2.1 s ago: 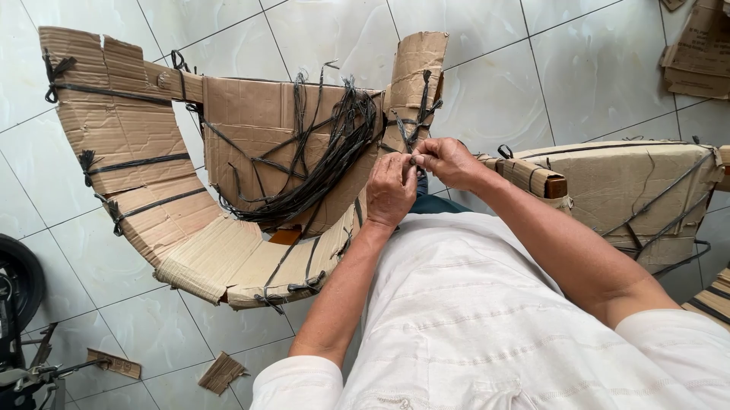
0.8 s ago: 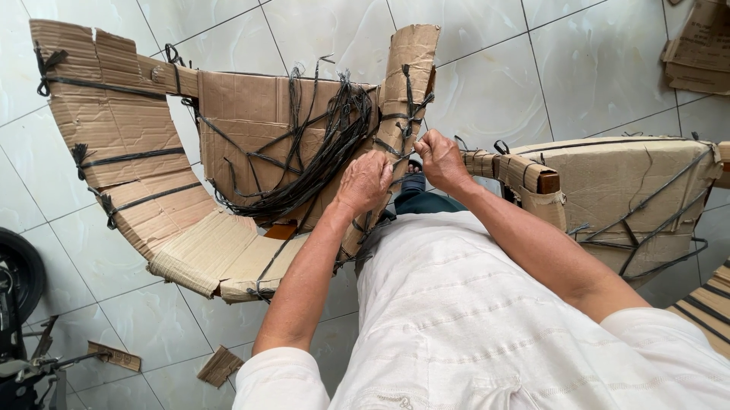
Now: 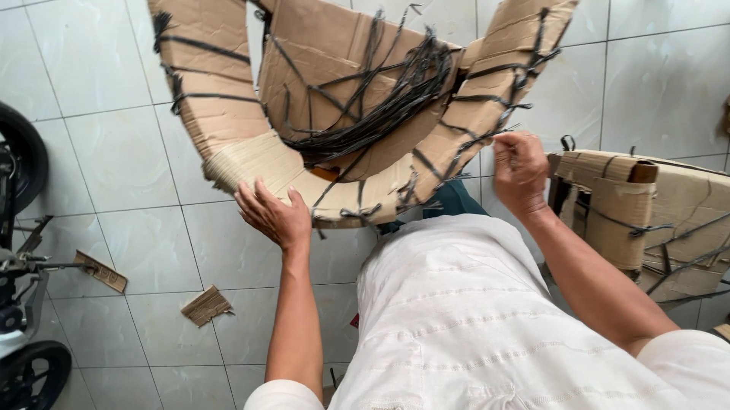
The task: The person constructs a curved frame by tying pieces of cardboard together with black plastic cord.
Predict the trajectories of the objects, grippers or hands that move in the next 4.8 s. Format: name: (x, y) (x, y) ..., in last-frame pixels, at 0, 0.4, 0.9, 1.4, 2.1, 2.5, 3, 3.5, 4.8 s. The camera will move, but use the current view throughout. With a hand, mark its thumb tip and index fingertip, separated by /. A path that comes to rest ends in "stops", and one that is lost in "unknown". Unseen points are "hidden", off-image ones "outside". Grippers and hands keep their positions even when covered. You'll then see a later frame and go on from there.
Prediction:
cardboard-wrapped curved chair frame: (336, 102) (331, 109) (335, 103) (302, 95) (318, 93) (314, 102) (295, 117) (308, 122) (340, 114)
black plastic cord strand: hidden hidden hidden hidden (371, 96) (354, 127) (342, 133) (340, 138) (351, 142)
left hand: (293, 192)/(259, 179) (261, 180)/(213, 177) (246, 168)/(234, 182) (241, 165)/(224, 177) (242, 167)/(224, 176) (245, 169)/(225, 178) (237, 166)/(216, 174) (236, 169)/(211, 177) (277, 193)/(285, 192)
right hand: (497, 140)/(495, 140) (396, 187)/(400, 176) (373, 138)/(373, 134) (350, 119)/(342, 113) (317, 136)/(313, 133) (299, 156)/(293, 154) (294, 161)/(294, 160) (295, 160)/(298, 157) (297, 169)/(299, 174)

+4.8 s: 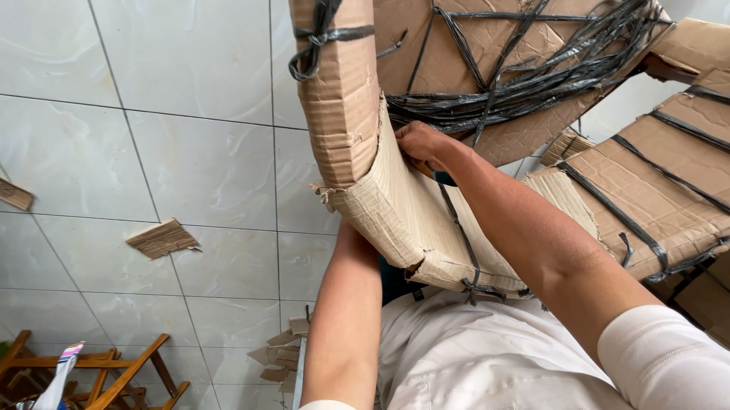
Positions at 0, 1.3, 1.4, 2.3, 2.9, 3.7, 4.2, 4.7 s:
black plastic cord strand: (481, 123) (388, 208) (405, 226) (403, 229) (374, 226) (370, 239) (371, 246) (383, 224)
left hand: (340, 165)/(346, 160) (379, 237)/(385, 224) (393, 231)/(404, 212) (395, 236)/(395, 224) (376, 216)/(380, 217) (361, 202)/(372, 220) (397, 258)/(372, 247) (352, 236)/(340, 246)
right hand: (389, 143)/(386, 148) (438, 258)/(443, 253) (419, 264)/(425, 260) (457, 204)/(461, 204) (384, 249)/(388, 216) (386, 257)/(380, 250) (386, 228)/(386, 221) (427, 208)/(432, 210)

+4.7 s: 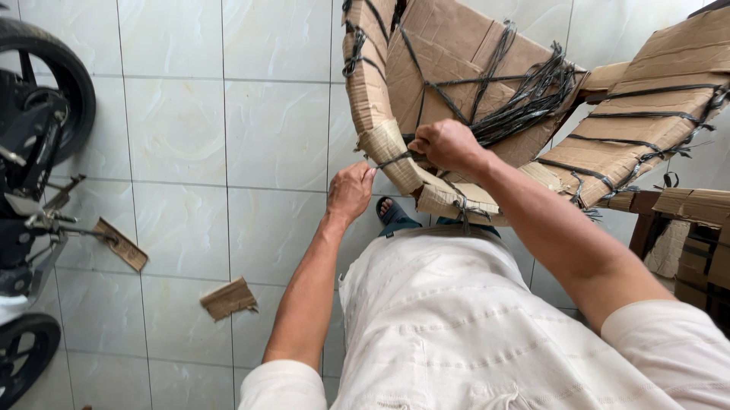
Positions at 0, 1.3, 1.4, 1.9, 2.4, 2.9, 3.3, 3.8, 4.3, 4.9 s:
black plastic cord strand: (391, 161) (389, 142) (384, 148) (374, 142) (381, 147) (379, 142) (393, 148) (392, 159) (392, 159) (401, 158)
left hand: (372, 169)/(366, 182) (399, 155)/(399, 159) (394, 150)/(395, 156) (383, 152)/(377, 144) (389, 163)/(376, 138) (383, 163)/(378, 140) (388, 165)/(390, 158) (388, 164)/(387, 163) (381, 175)/(379, 175) (388, 121)/(347, 107)
right hand: (416, 144)/(421, 151) (397, 144)/(393, 148) (400, 143)/(398, 147) (391, 156)/(393, 154) (394, 154)/(389, 150) (394, 161)/(395, 160) (395, 156)/(397, 162) (392, 157)/(392, 158) (398, 142)/(405, 146) (422, 175)/(416, 169)

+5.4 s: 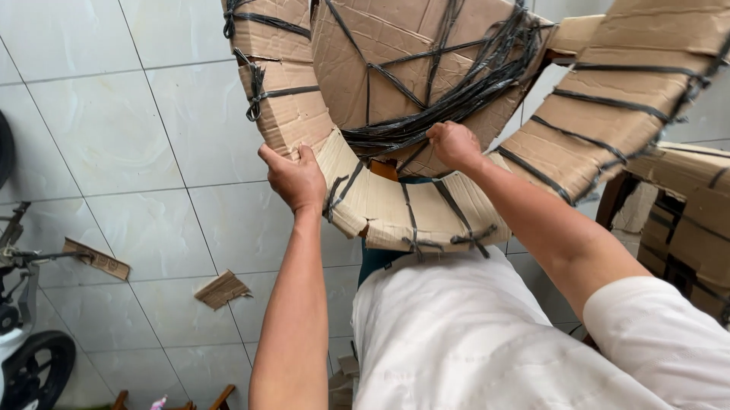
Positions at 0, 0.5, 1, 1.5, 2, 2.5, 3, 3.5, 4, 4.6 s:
cardboard-wrapped curved chair frame: (416, 102) (397, 80) (411, 70) (407, 70) (417, 94) (404, 97) (394, 81) (389, 75) (385, 74) (380, 72)
black plastic cord strand: hidden hidden hidden hidden (437, 58) (451, 114) (419, 114) (411, 96) (366, 59) (356, 58)
right hand: (430, 141)/(428, 136) (396, 138)/(398, 126) (400, 132)/(395, 123) (395, 136)/(399, 132) (486, 73)/(479, 64) (460, 138)/(463, 124) (398, 133)/(397, 124) (447, 102)/(449, 104) (396, 89)/(391, 61) (392, 72)/(390, 70)

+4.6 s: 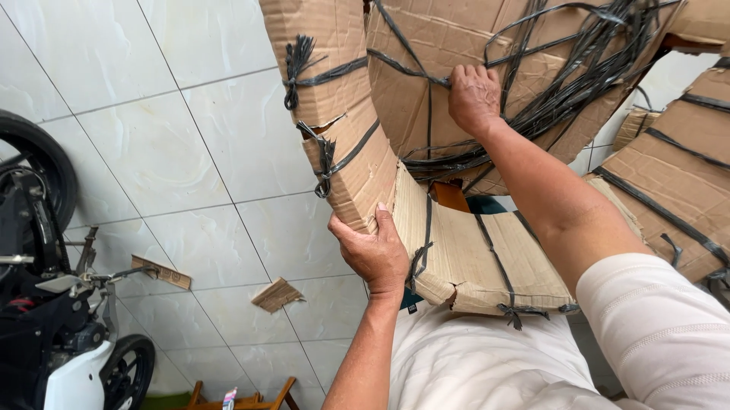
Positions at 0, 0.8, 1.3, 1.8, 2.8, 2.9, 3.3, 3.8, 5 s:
cardboard-wrapped curved chair frame: (473, 120) (498, 141) (486, 129) stops
black plastic cord strand: (416, 73) (409, 167) (404, 165) (312, 206) (387, 235) (375, 252) (368, 250) (365, 254) (349, 237)
left hand: (378, 208)/(345, 209) (350, 209)/(350, 203) (355, 190)/(367, 195) (313, 194)/(341, 211) (372, 253)/(378, 254) (369, 254)/(373, 260) (360, 250)/(369, 242) (354, 242)/(363, 230) (346, 204)/(350, 226)
right hand: (460, 85)/(457, 82) (400, 168)/(396, 173) (399, 171)/(391, 175) (433, 161)/(440, 175) (360, 270)/(368, 277) (356, 272)/(364, 265) (382, 251)/(390, 247) (391, 260)/(394, 263) (354, 262)/(356, 252)

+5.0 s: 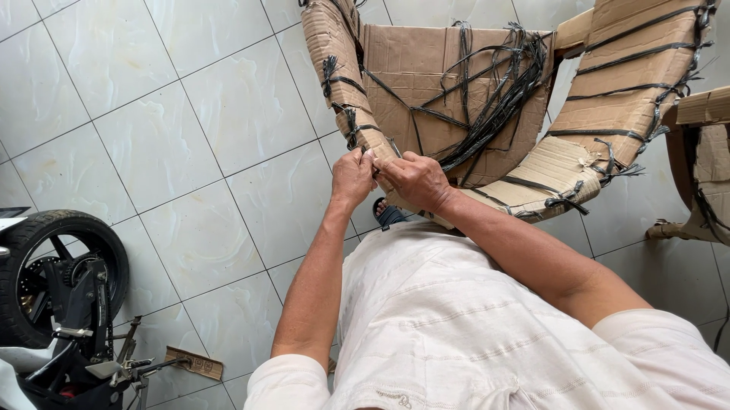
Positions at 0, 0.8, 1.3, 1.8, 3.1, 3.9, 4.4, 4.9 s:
black plastic cord strand: (374, 166) (379, 166) (381, 174) (381, 171) (385, 142) (366, 156) (372, 151) (376, 162)
left hand: (368, 150)/(373, 169) (366, 147)/(369, 147) (388, 181)/(377, 183) (377, 179)/(380, 185) (388, 164)/(390, 167) (381, 160)/(380, 159) (385, 171)/(364, 146) (384, 175)/(366, 146)
right hand: (380, 173)/(380, 167) (384, 172)/(381, 173) (384, 173)/(379, 179) (383, 169)/(382, 171) (422, 108)/(406, 113) (391, 157)/(390, 158) (388, 163)/(388, 160) (387, 171)/(383, 165)

